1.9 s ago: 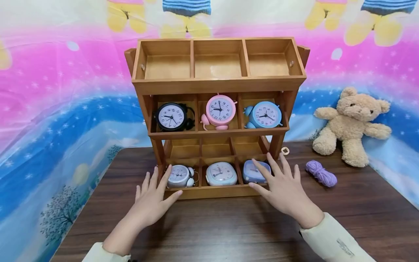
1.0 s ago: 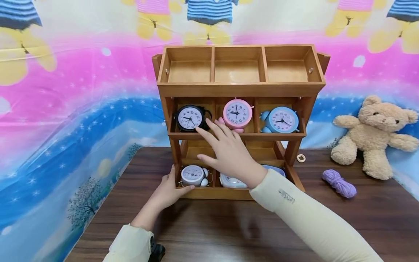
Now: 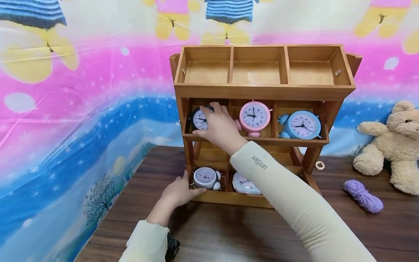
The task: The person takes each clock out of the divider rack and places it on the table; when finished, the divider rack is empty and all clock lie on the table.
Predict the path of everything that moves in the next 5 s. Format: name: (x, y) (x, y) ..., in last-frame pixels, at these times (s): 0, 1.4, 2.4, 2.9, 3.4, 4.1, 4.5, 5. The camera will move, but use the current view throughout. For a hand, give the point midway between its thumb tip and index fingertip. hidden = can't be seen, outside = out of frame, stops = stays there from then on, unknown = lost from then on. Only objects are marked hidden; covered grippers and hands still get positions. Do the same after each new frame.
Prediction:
black twin-bell alarm clock: (204, 120) (198, 135) (204, 211) (201, 215) stops
right hand: (193, 120) (187, 130) (194, 206) (191, 211) (191, 213) (190, 213) (196, 184) (220, 137)

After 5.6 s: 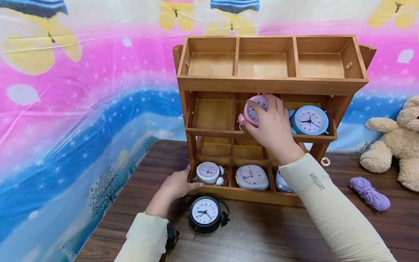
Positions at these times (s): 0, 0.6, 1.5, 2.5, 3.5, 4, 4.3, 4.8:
pink twin-bell alarm clock: (259, 111) (259, 110) (260, 110) (259, 108) (260, 110) (258, 116) (258, 118) (259, 126)
right hand: (240, 114) (245, 112) (246, 111) (245, 109) (245, 109) (244, 113) (245, 117) (246, 125)

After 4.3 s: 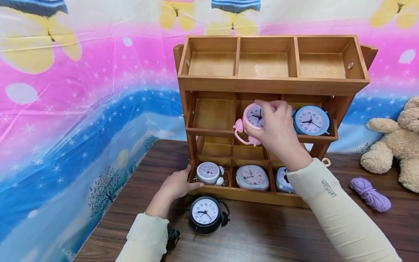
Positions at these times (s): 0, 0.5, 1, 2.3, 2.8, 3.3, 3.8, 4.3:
pink twin-bell alarm clock: (259, 118) (259, 126) (256, 148) (253, 209) (254, 212) stops
right hand: (245, 117) (246, 125) (244, 147) (240, 205) (241, 209) (241, 210) (241, 211) (241, 194)

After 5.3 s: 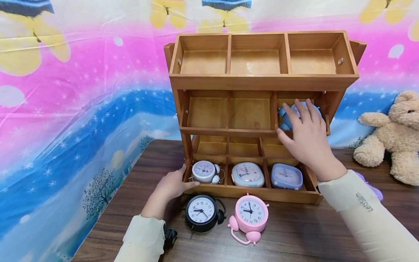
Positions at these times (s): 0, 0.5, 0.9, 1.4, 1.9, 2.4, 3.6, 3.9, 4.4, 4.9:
blue twin-bell alarm clock: (303, 116) (303, 116) (302, 116) (303, 116) (302, 117) (303, 114) (309, 110) (307, 110) (304, 120) (301, 146)
right hand: (274, 118) (289, 111) (287, 113) (291, 113) (291, 113) (290, 110) (294, 101) (291, 103) (289, 115) (285, 139)

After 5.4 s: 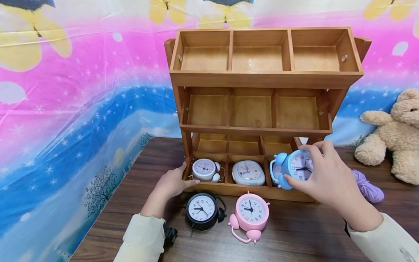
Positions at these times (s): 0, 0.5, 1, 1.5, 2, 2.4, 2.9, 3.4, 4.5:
blue twin-bell alarm clock: (302, 167) (303, 194) (307, 206) (309, 209) (310, 210) (310, 211) (309, 213) (309, 213) (312, 209)
right hand: (285, 162) (285, 185) (288, 197) (290, 201) (291, 201) (289, 202) (288, 200) (286, 194) (227, 171)

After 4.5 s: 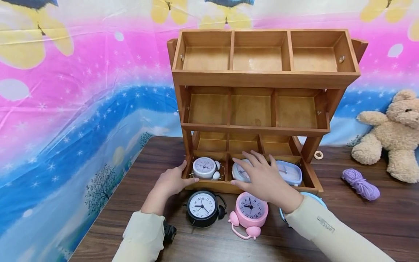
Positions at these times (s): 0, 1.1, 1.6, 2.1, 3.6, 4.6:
small white twin-bell alarm clock: (205, 167) (204, 167) (204, 167) (204, 167) (204, 164) (207, 176)
right hand: (227, 169) (201, 164) (198, 164) (197, 165) (196, 160) (199, 171)

